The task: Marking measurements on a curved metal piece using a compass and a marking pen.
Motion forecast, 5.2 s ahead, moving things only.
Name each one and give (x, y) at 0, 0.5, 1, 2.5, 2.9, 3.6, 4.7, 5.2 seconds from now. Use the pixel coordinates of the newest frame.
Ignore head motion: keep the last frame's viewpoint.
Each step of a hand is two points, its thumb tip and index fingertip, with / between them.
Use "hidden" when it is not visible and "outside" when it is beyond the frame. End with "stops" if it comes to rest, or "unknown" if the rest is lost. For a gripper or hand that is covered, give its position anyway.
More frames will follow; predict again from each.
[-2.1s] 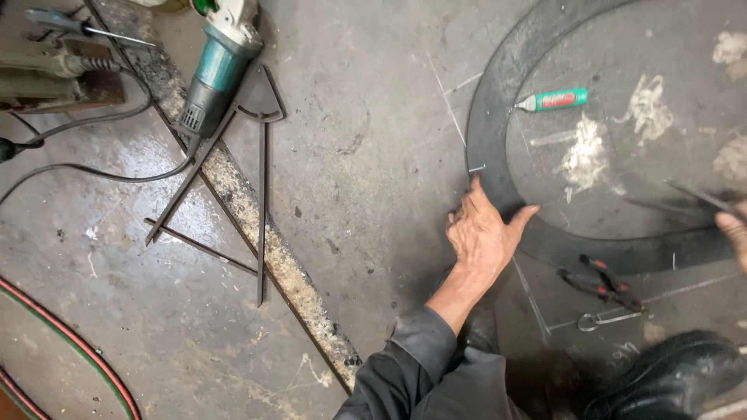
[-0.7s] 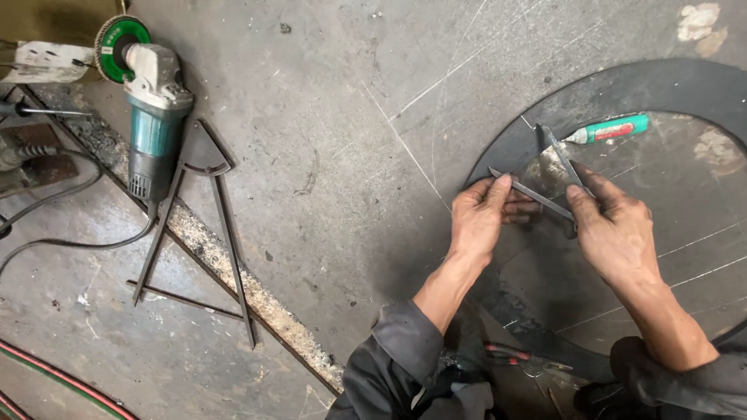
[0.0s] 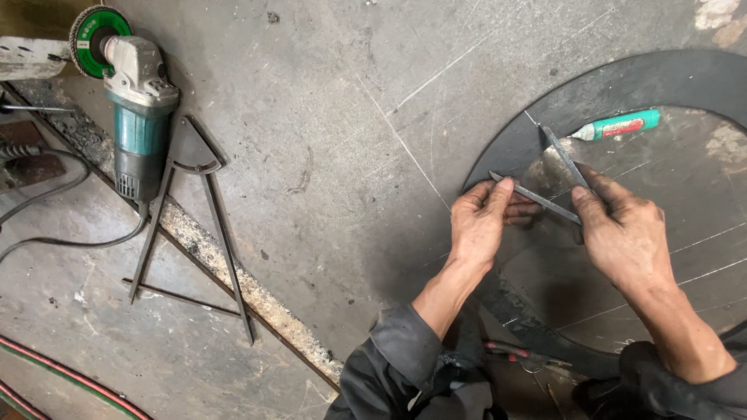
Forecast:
small metal compass: (553, 205) (549, 203) (548, 201) (419, 254) (417, 253) (417, 253) (478, 335) (510, 331)
green marking pen: (619, 125) (619, 125) (619, 125) (520, 191) (522, 191) (519, 191) hidden hidden
left hand: (506, 181)/(518, 187) (503, 179)/(516, 187) (503, 182)/(521, 193) (373, 226)/(385, 227) (373, 225)/(386, 226) (373, 224)/(385, 225) (450, 274)/(464, 268) (464, 289)/(481, 292)
right hand: (578, 193)/(585, 170) (574, 188)/(583, 171) (572, 182)/(587, 165) (512, 199)/(529, 194) stops

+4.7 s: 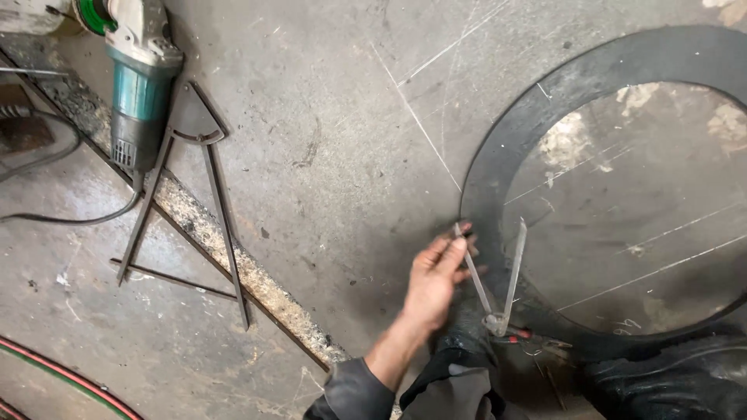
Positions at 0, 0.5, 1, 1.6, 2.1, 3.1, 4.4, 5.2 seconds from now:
small metal compass: (488, 303) (520, 299) (529, 142) (573, 96) (675, 22) (672, 6) outside (554, 42)
green marking pen: hidden hidden (715, 274) (629, 304) stops
left hand: (461, 244)/(474, 239) (475, 258)/(491, 262) (496, 82)/(489, 83) (556, 48)/(570, 64) outside outside outside (514, 12)/(533, 19)

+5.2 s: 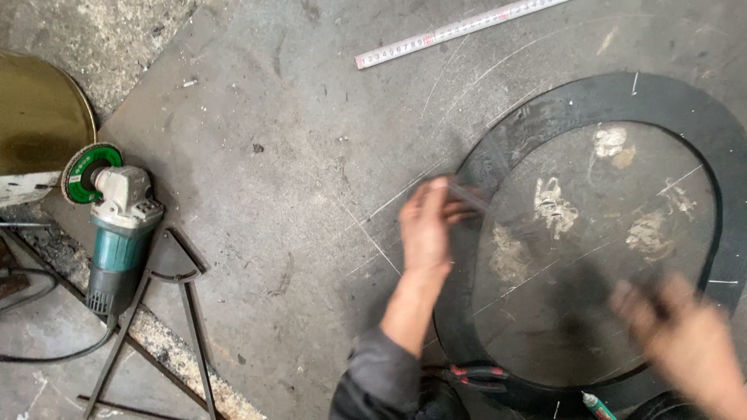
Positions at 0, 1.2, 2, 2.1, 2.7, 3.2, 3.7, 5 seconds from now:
small metal compass: (476, 202) (438, 239) (438, 242) (437, 242) (509, 243) (527, 211) (530, 212) (542, 204)
green marking pen: (599, 407) (538, 152) (537, 153) (535, 154) (540, 196) (542, 217) stops
left hand: (441, 181)/(458, 182) (390, 206)/(410, 206) (390, 206)/(409, 207) (390, 207)/(409, 208) (449, 202)/(468, 203) (477, 186)/(497, 191) (481, 188)/(499, 192) (485, 193)/(509, 204)
right hand: (620, 300)/(647, 309) (537, 157)/(554, 146) (536, 158)/(553, 140) (535, 159)/(555, 145) (556, 202)/(563, 189) (554, 198)/(561, 184) (558, 199)/(566, 184) (566, 178)/(568, 166)

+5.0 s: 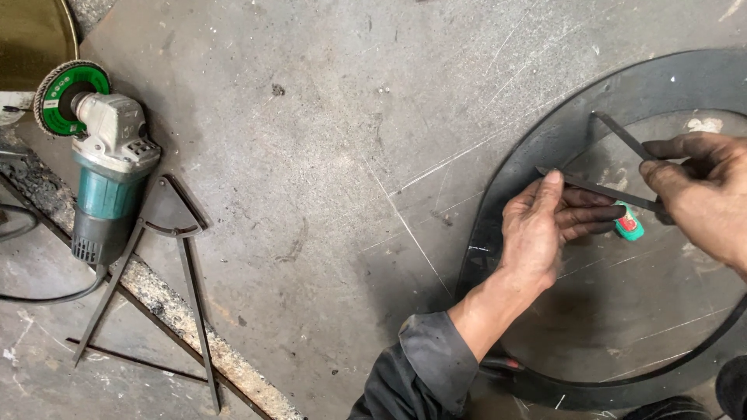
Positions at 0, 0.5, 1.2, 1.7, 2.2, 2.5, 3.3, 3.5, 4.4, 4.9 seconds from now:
small metal compass: (614, 194) (565, 240) (461, 235) (461, 235) (463, 235) (474, 239) (561, 248) (562, 248) (569, 243) (565, 241)
green marking pen: (628, 223) (628, 223) (580, 190) (579, 187) (575, 184) (613, 208) (594, 220) stops
left hand: (551, 173)/(576, 189) (480, 201)/(505, 213) (390, 219)/(409, 215) (391, 218)/(409, 216) (391, 217)/(410, 216) (399, 223)/(421, 224) (509, 226)/(533, 237) (510, 226)/(533, 239) (514, 227)/(540, 239) (509, 224)/(534, 239)
right hand: (649, 166)/(651, 152) (661, 198)/(670, 210) (567, 194)/(578, 175) (570, 191)/(578, 171) (570, 191)/(579, 173) (604, 212)/(617, 193) (592, 232)/(598, 215) (594, 230)/(599, 215) (600, 223)/(607, 210) (594, 214)/(599, 202)

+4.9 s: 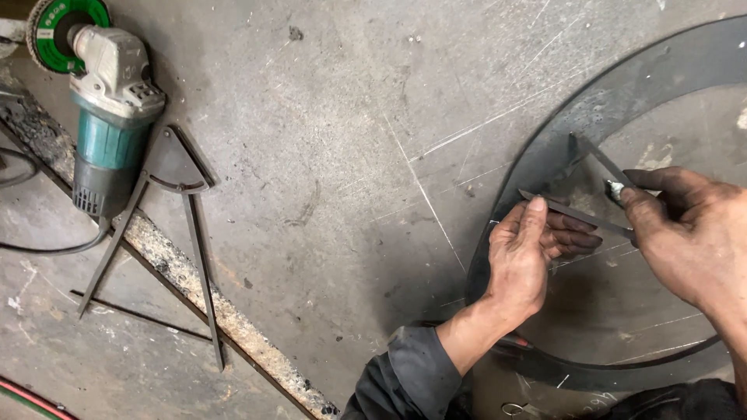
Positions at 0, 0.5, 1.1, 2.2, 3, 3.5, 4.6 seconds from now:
small metal compass: (595, 220) (595, 216) (558, 296) (436, 294) (451, 299) (510, 337) (547, 273)
green marking pen: (617, 192) (617, 192) (617, 192) (559, 216) (553, 216) (623, 252) hidden
left hand: (535, 199)/(560, 216) (538, 204)/(571, 223) (484, 252)/(509, 271) (375, 281)/(395, 286) (386, 283)/(405, 296) (437, 300)/(457, 305) (503, 259)/(530, 270)
right hand: (632, 193)/(638, 180) (630, 188)/(636, 171) (619, 223)/(671, 195) (560, 232)/(569, 205) (557, 234)/(566, 208) (617, 261)/(647, 237) (580, 261)/(586, 238)

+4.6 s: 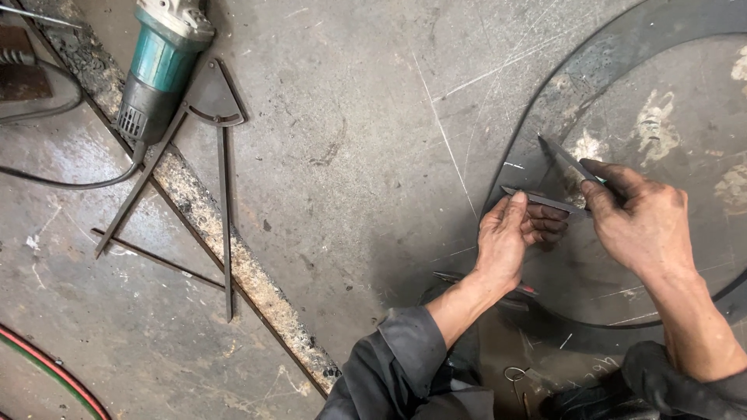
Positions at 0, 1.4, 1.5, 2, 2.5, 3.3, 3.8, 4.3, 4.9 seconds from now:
small metal compass: (558, 203) (566, 198) (567, 198) (532, 296) (427, 266) (428, 268) (426, 266) (414, 258) (417, 257)
green marking pen: hidden hidden hidden (608, 189) (553, 219) (544, 208) (568, 213) (612, 225) (612, 225)
dark oval metal ring: (556, 110) (556, 110) (556, 110) (556, 110) (556, 110) (556, 110) (556, 110) (526, 145) (517, 137)
left hand: (517, 192)/(541, 204) (525, 193)/(554, 200) (524, 193)/(554, 200) (477, 251)/(490, 254) (375, 258)/(391, 260) (374, 256)/(391, 258) (373, 256)/(391, 256) (366, 254)/(382, 256) (379, 247)/(391, 259)
right hand: (589, 185)/(595, 168) (587, 174)/(588, 153) (592, 178)/(594, 157) (606, 203)/(639, 173) (551, 228)/(560, 215) (543, 216)/(549, 206) (566, 224)/(576, 214) (549, 350)/(564, 310) (490, 317)/(521, 292)

